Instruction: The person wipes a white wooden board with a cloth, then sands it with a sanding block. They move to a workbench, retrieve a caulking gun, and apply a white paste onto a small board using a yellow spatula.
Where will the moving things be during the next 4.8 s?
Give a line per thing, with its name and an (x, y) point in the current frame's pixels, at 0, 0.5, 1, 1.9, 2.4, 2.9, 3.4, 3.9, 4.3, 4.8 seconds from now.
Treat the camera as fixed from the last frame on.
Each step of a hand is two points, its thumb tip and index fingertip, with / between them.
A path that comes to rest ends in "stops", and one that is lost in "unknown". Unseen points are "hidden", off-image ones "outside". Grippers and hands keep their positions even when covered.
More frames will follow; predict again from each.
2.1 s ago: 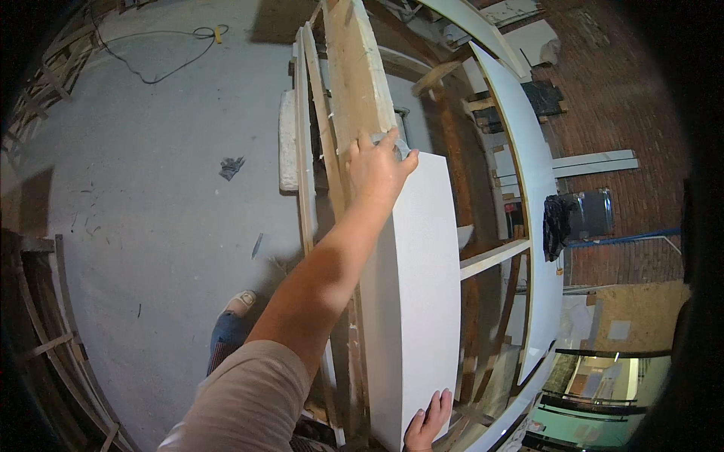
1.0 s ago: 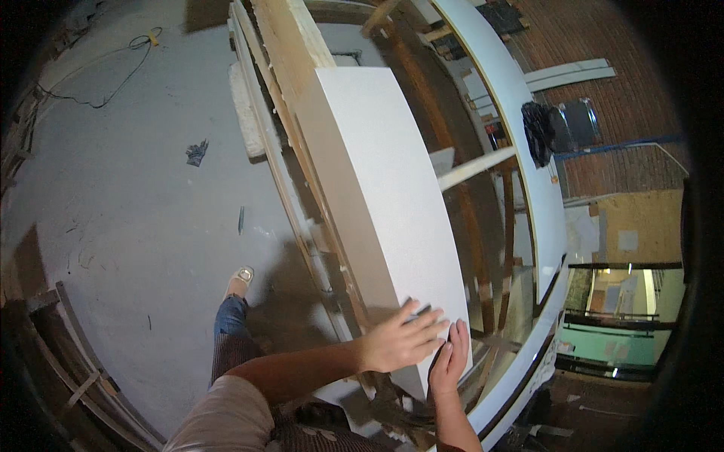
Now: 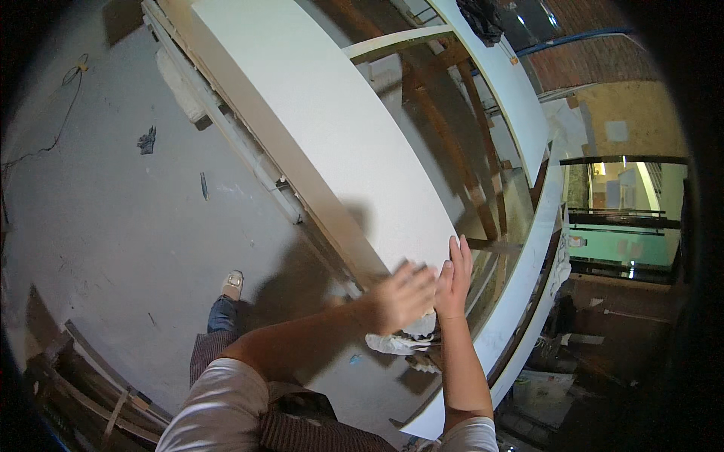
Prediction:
small gray sandpaper piece: (416, 275) (423, 280) hidden hidden hidden hidden hidden (254, 55) (302, 229) hidden
white cloth: (402, 336) (402, 336) (402, 336) (402, 336) (402, 336) (402, 336) (402, 336) (402, 336) (402, 336) (421, 326)
left hand: (418, 294)/(427, 273) (428, 296)/(435, 285) (419, 275)/(425, 267) (377, 206)/(381, 192) (374, 203)/(380, 189) (374, 215)/(381, 195) (329, 142)/(337, 120) (275, 63)/(257, 39) (317, 237)/(313, 206) (273, 376)/(263, 366)
right hand: (450, 264)/(454, 240) (451, 251)/(455, 228) (455, 248)/(457, 228) (455, 247)/(458, 229) (457, 250)/(460, 231) (458, 262)/(461, 243) (458, 272)/(462, 252) (457, 273)/(460, 253) (444, 264)/(450, 245) (431, 328)/(442, 313)

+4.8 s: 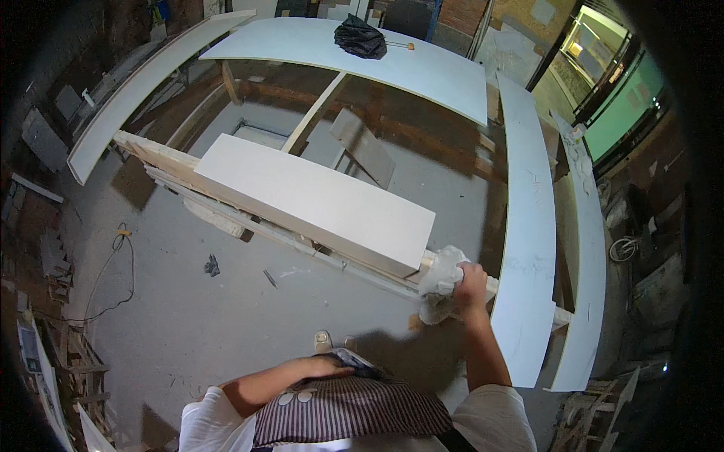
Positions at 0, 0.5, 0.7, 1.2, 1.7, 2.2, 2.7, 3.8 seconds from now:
white cloth: (442, 282) (415, 294) (366, 268) (250, 198) (233, 195) (391, 270) (437, 322) (450, 270)
left hand: (348, 373)/(345, 374) (326, 351)/(322, 352) (304, 349)/(304, 350) (257, 322)/(261, 322) (220, 305)/(225, 305) (262, 313)/(265, 313) (281, 329)/(284, 331) (300, 299)/(305, 299)
right hand: (458, 281)/(459, 264) (458, 264)/(460, 250) (377, 249)/(383, 219) (255, 200)/(246, 179) (240, 209)/(229, 208) (395, 280)/(381, 273) (452, 324)/(459, 298) (371, 375)/(378, 373)

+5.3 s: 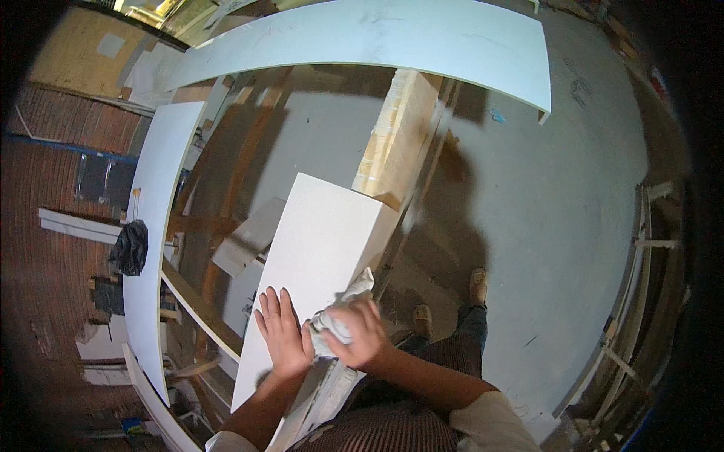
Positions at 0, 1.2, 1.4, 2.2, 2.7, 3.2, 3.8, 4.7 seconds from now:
white cloth: (339, 320) (358, 151) (377, 152) (377, 152) hidden hidden hidden hidden
left hand: (307, 325)/(280, 293) (317, 316)/(288, 288) (313, 313)/(287, 287) (531, 119)/(518, 142) (575, 45)/(567, 46) (574, 37)/(567, 35) outside unknown
right hand: (332, 330)/(333, 309) (361, 112)/(370, 97) (421, 213)/(417, 199) (569, 241)/(565, 230) (616, 190)/(608, 196) (619, 80)/(616, 86) (614, 32)/(608, 33) unknown

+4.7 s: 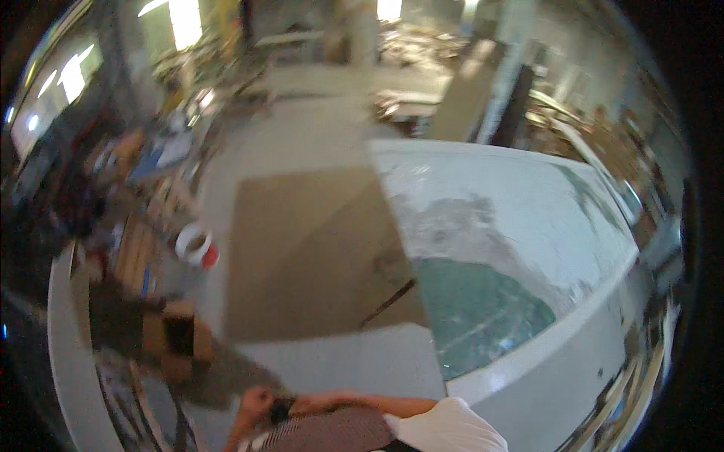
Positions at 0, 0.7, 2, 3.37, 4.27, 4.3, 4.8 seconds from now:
left hand: (272, 398)/(267, 394) (268, 202)/(267, 203) (285, 108)/(291, 109) (264, 85)/(265, 86) (258, 78)/(256, 80) (259, 79)/(257, 80) (257, 88)/(256, 90)
right hand: (295, 417)/(296, 420) (266, 225)/(270, 231) (290, 96)/(288, 100) (271, 77)/(270, 78) (265, 79)/(264, 83) (266, 79)/(265, 83) (264, 76)/(258, 79)

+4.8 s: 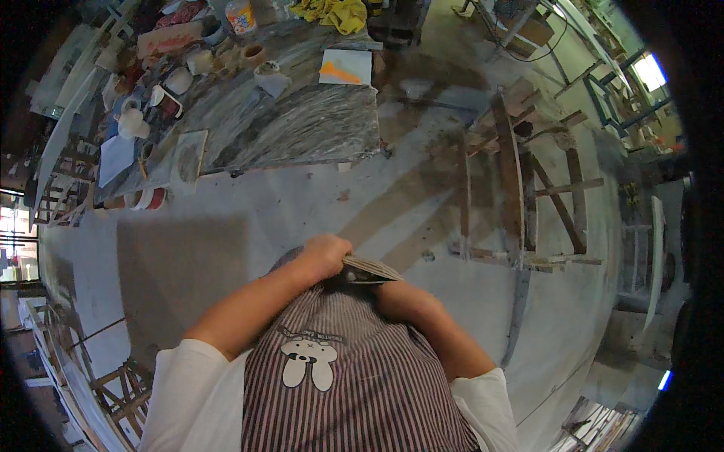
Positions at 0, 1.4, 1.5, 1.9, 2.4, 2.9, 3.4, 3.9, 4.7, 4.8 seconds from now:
yellow plastic spatula: hidden hidden hidden hidden hidden hidden hidden (341, 280) (198, 239) (185, 240)
left hand: (338, 263)/(347, 253) (318, 258)/(328, 251) (318, 257)/(327, 248) (319, 257)/(327, 245) (317, 258)/(325, 247) (319, 260)/(327, 248) (325, 254)/(331, 243) (324, 262)/(337, 246) (205, 225)/(211, 223) (190, 229)/(195, 227)
right hand: (369, 294)/(350, 271) (335, 279)/(326, 264) (333, 280)/(324, 265) (335, 289)/(326, 268) (329, 278)/(324, 265) (328, 282)/(323, 270) (340, 280)/(332, 261) (368, 283)/(375, 281) (312, 251)/(309, 248) (307, 244)/(305, 242)

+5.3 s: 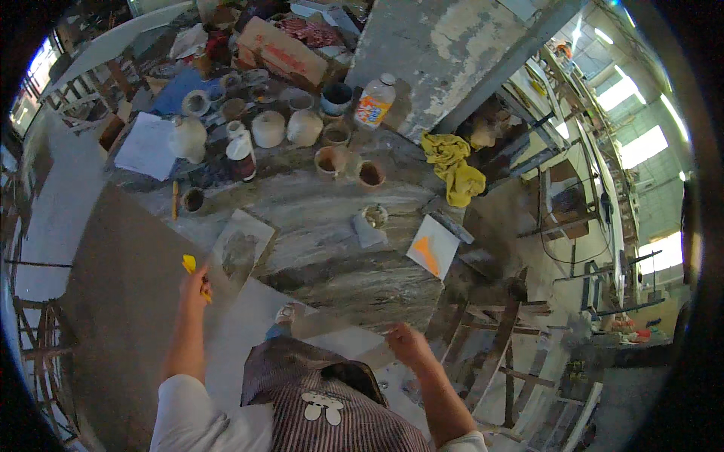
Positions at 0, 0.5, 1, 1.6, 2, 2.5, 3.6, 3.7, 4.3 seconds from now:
yellow plastic spatula: (193, 272) (290, 361) (360, 349) (369, 341) (373, 332) stops
stained gray rectangular mixing board: (239, 254) (322, 312) (384, 314) (375, 318) stops
dark-handled metal putty knife: (451, 226) (443, 222) (450, 290) (403, 353) (400, 351) (396, 356) (384, 343) stops
left hand: (202, 267)/(200, 273) (301, 353)/(297, 356) (372, 347)/(369, 349) (382, 335)/(377, 338) (389, 326)/(384, 330) (388, 324)/(383, 327) stops
right hand: (386, 338)/(389, 335) (450, 238)/(455, 216) (451, 297)/(448, 277) (415, 364)/(410, 344) (416, 351)/(411, 333) (414, 351)/(405, 332) (399, 338)/(393, 319) (398, 338)/(393, 318) (398, 334)/(387, 316)

